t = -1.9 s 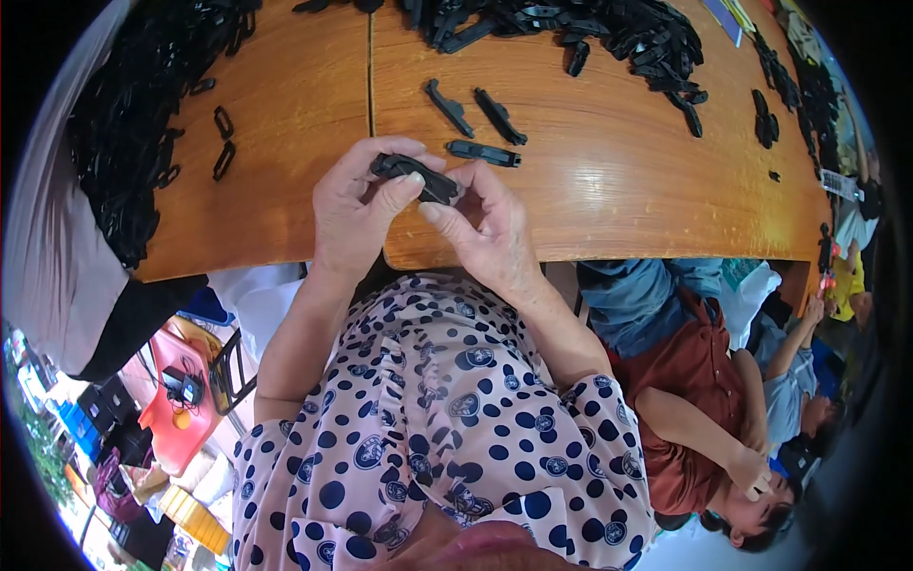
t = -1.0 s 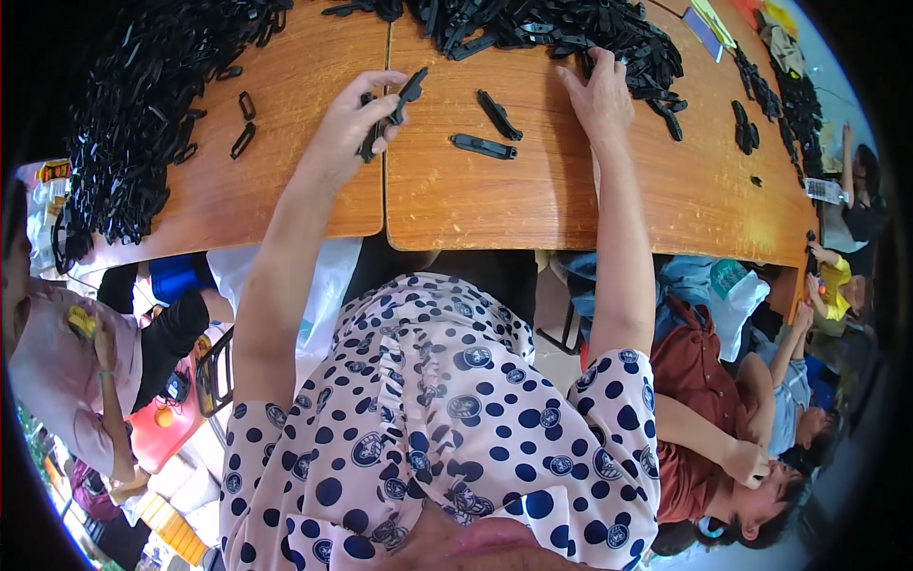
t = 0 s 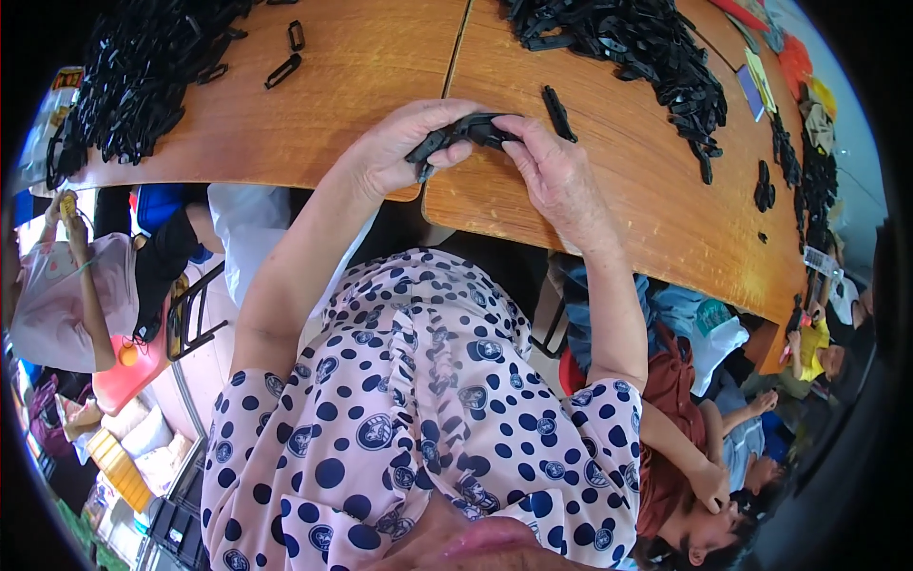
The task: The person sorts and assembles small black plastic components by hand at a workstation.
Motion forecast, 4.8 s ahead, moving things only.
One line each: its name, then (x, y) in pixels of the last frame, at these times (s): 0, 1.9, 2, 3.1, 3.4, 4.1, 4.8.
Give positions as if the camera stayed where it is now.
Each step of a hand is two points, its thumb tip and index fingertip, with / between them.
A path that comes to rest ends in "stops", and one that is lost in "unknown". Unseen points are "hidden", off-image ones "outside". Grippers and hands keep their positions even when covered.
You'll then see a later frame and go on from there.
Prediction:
bunch of black plastic clips: (445, 140) (500, 116) (492, 112) (490, 103) (486, 107) (493, 112) (481, 89)
black plastic clip: (558, 114) (558, 114) (558, 114) (558, 114) (558, 114) (558, 114) (515, 82)
left hand: (466, 108)/(488, 114) (495, 130)/(501, 106) (492, 126)/(492, 101) (494, 125)/(491, 83) (497, 107)/(495, 89) (517, 98)/(526, 101) (508, 106)/(512, 81)
right hand: (507, 148)/(503, 128) (646, 159)/(650, 150) (651, 160)/(655, 150) (528, 116)/(517, 124) (524, 118)/(516, 123) (664, 157)/(677, 152) (604, 140)/(614, 117)

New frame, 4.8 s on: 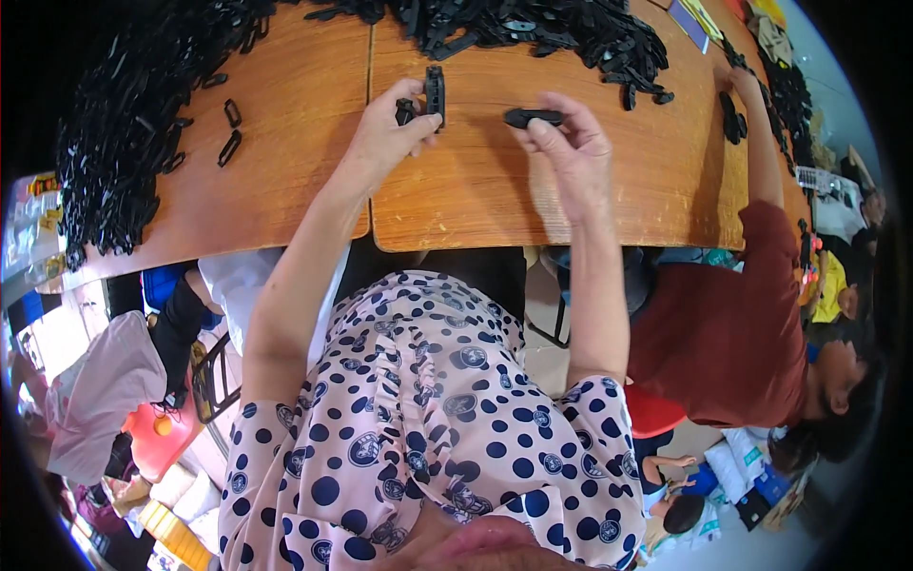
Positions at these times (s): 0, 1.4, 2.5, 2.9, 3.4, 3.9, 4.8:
bunch of black plastic clips: (407, 111) (349, 161) hidden hidden hidden hidden hidden
pile of black plastic clips: (535, 26) (535, 26) (535, 26) (535, 26) outside (470, 31) (449, 41)
left hand: (436, 120)/(434, 94) (355, 162)/(354, 141) (328, 260)/(328, 237) (333, 296)/(337, 281) (502, 53)/(519, 19) (406, 98)/(424, 56) (357, 104)/(352, 97)
right hand: (532, 124)/(538, 97) (374, 185)/(386, 152) (330, 312)/(330, 307) (633, 82)/(656, 66) (620, 16)/(616, 4) (523, 3)/outside (514, 121)/(521, 111)

